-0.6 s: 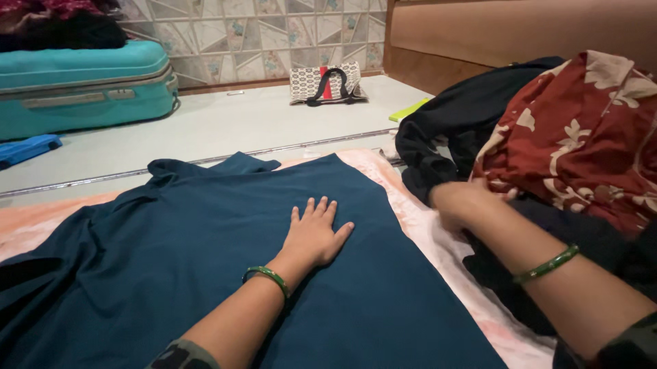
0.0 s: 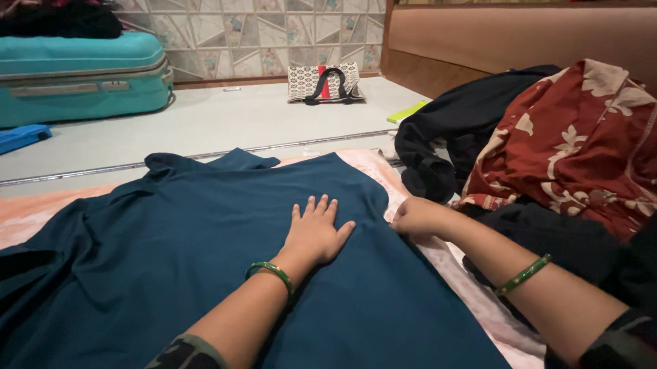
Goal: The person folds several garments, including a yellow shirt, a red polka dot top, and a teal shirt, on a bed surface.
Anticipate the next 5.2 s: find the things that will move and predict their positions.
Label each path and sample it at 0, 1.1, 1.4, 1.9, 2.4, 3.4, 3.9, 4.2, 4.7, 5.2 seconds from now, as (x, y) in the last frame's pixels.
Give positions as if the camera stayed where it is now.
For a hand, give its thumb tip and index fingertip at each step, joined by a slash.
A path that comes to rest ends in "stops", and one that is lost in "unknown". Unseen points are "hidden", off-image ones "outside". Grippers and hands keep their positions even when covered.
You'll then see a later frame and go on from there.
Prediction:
left hand: (352, 224)/(332, 198) (328, 230)/(320, 206) stops
right hand: (392, 227)/(399, 233) (395, 240)/(392, 236) (400, 253)/(398, 244) (405, 227)/(413, 219) (393, 234)/(392, 226) (407, 223)/(417, 226) (408, 238)/(412, 226) (413, 225)/(416, 212) (410, 224)/(405, 212) (402, 209)/(407, 206)

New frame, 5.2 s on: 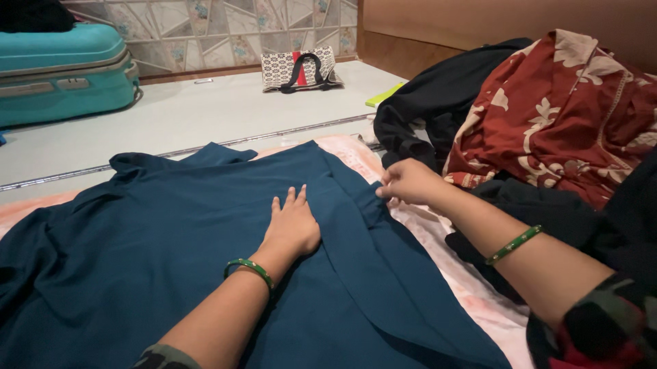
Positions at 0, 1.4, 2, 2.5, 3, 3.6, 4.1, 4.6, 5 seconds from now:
teal shirt: (221, 256) (221, 255) (220, 257) (222, 255) (217, 260) (214, 260) (216, 264) (231, 271) (231, 257)
left hand: (308, 222)/(300, 196) (309, 220)/(303, 195) (309, 220)/(304, 195) (310, 221)/(303, 196) (325, 225)/(307, 203) (336, 217)/(311, 190) (338, 217)/(312, 190) (233, 243)/(221, 211) (54, 269)/(34, 238)
right hand: (379, 194)/(384, 191) (399, 240)/(386, 239) (389, 213)/(406, 216) (383, 214)/(398, 205) (337, 242)/(329, 214) (388, 215)/(388, 204) (350, 235)/(351, 197) (355, 236)/(356, 202) (353, 228)/(358, 201)

